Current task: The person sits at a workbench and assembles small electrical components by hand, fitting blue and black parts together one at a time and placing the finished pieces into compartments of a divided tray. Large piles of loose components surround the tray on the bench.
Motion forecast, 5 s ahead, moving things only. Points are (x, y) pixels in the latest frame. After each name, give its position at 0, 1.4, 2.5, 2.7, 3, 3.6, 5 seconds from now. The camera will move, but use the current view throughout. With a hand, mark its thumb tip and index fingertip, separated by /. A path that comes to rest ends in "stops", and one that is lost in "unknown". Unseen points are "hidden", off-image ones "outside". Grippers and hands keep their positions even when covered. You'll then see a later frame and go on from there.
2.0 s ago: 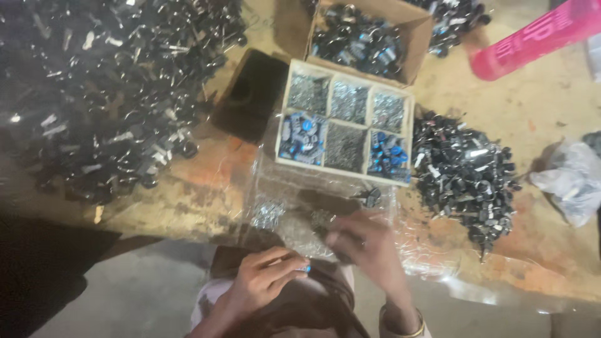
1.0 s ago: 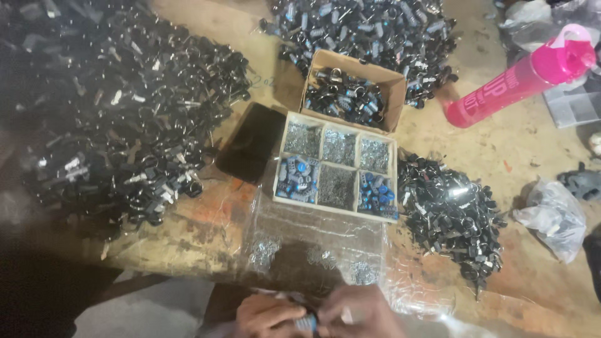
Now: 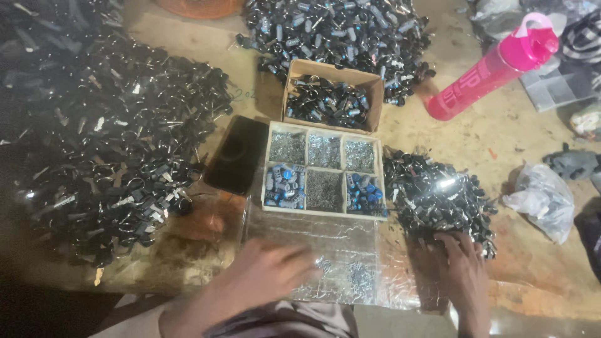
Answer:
small grey lock cylinder with blue cap: hidden (304, 177) (318, 187) (317, 190) stops
left hand: (312, 274)/(313, 261) (310, 187)/(308, 170) (314, 198)/(312, 184) (314, 198)/(313, 187) (314, 199)/(311, 188) (314, 199)/(311, 188) (314, 196)/(313, 182)
right hand: (435, 251)/(439, 239) (351, 221)/(349, 212) (333, 184)/(333, 179) (329, 190)/(323, 184) (324, 194)/(320, 186) (324, 196)/(317, 188) (324, 193)/(321, 183)

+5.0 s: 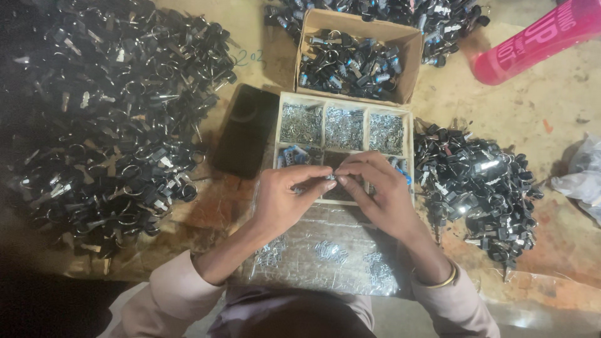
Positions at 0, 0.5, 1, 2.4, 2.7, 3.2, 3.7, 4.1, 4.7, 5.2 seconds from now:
small grey lock cylinder with blue cap: (331, 177) (330, 178) (333, 176) (333, 177) (337, 177) (332, 177) (335, 175) (319, 233) (311, 293) (314, 286)
left hand: (331, 185)/(330, 168) (330, 186)/(328, 170) (328, 183)/(330, 169) (328, 184)/(328, 173) (327, 184)/(328, 173) (327, 184)/(327, 173) (326, 182)/(327, 169) (308, 242)/(306, 230) (305, 304)/(302, 288) (310, 298)/(307, 284)
right hand: (343, 182)/(340, 171) (342, 184)/(339, 172) (344, 176)/(343, 168) (344, 178)/(342, 171) (350, 173)/(347, 168) (345, 179)/(337, 169) (393, 216)/(395, 205) (373, 249)/(377, 235) (353, 307)/(352, 290) (337, 291)/(335, 284)

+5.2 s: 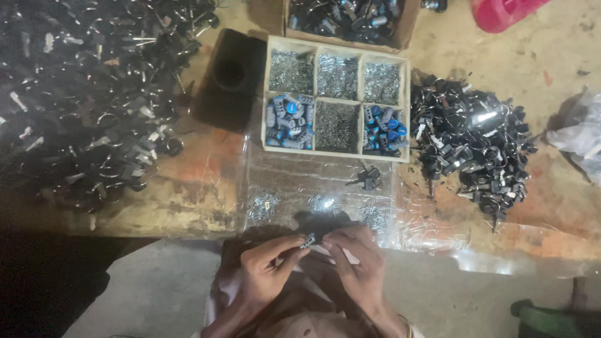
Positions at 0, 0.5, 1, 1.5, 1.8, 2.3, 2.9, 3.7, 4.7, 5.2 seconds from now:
small grey lock cylinder with blue cap: (307, 240) (309, 241) (310, 241) (308, 241) (310, 242) (312, 242) (311, 240) (315, 244) (308, 239) (271, 236)
left hand: (304, 251)/(300, 238) (303, 254)/(301, 242) (301, 252)/(300, 239) (305, 252)/(301, 238) (305, 253)/(301, 239) (306, 254)/(303, 241) (306, 251)/(303, 238) (304, 254)/(305, 244) (302, 250)/(298, 237) (266, 248)/(262, 236)
right hand: (330, 244)/(328, 237) (318, 249)/(325, 241) (325, 253)/(335, 227) (333, 255)/(329, 247) (322, 248)/(327, 237) (349, 234)/(357, 213) (339, 258)/(342, 249) (335, 251)/(336, 237) (316, 248)/(320, 239) (287, 248)/(281, 221)

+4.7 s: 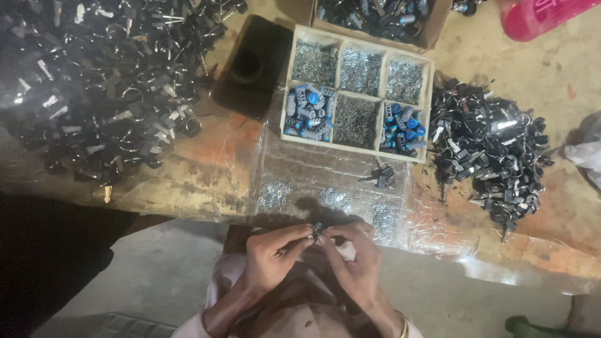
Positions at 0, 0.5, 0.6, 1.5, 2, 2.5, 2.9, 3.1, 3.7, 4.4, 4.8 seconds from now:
small grey lock cylinder with blue cap: (316, 231) (280, 226) (275, 224) (320, 231) (322, 233) (319, 230) (319, 229) (320, 230) (322, 247) (325, 239) (324, 241)
black-headed keys on a ring: (381, 175) (381, 175) (381, 175) (381, 175) (381, 175) (381, 175) (381, 175) (381, 175) (381, 175) (347, 233) hidden
left hand: (309, 242)/(307, 228) (274, 237)/(271, 225) (268, 236)/(264, 225) (306, 243)/(313, 232) (314, 244)/(312, 232) (313, 241)/(310, 226) (314, 241)/(311, 227) (312, 241)/(311, 226) (311, 253)/(322, 245) (317, 240)/(322, 231) (310, 239)/(315, 231)
right hand: (324, 241)/(329, 232) (295, 238)/(292, 211) (294, 240)/(289, 213) (325, 245)/(333, 231) (362, 233)/(366, 214) (346, 256)/(347, 247) (335, 242)/(335, 235) (330, 240)/(333, 234) (327, 255)/(332, 245) (348, 242)/(352, 231) (335, 242)/(339, 232)

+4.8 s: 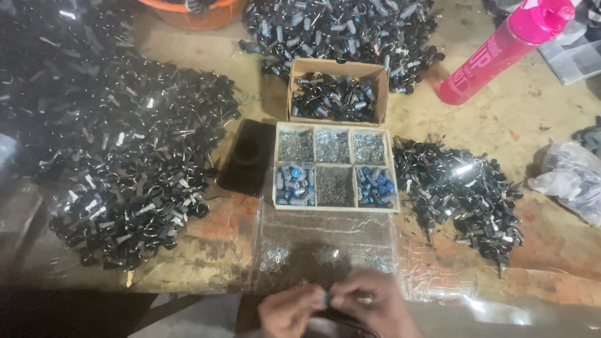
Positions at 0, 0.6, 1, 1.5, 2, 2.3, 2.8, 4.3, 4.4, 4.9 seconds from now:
small grey lock cylinder with blue cap: hidden hidden hidden hidden hidden hidden (326, 175) (327, 187) stops
black-headed keys on a ring: hidden hidden hidden (457, 234) (382, 230) hidden hidden hidden hidden hidden
left hand: (315, 301)/(316, 291) (329, 309)/(320, 288) (328, 312)/(321, 295) (325, 261)/(335, 256) (363, 184)/(355, 173) (366, 186)/(361, 174) (326, 181)/(327, 168) (323, 196)/(320, 185) stops
right hand: (338, 300)/(339, 288) (509, 100)/(485, 79) (414, 209)/(410, 199) (445, 235)/(448, 225) (380, 239)/(382, 226) (381, 241)/(375, 227) (335, 195)/(336, 188) (340, 184)/(338, 166) (337, 187)/(339, 163) (335, 190)/(340, 170)

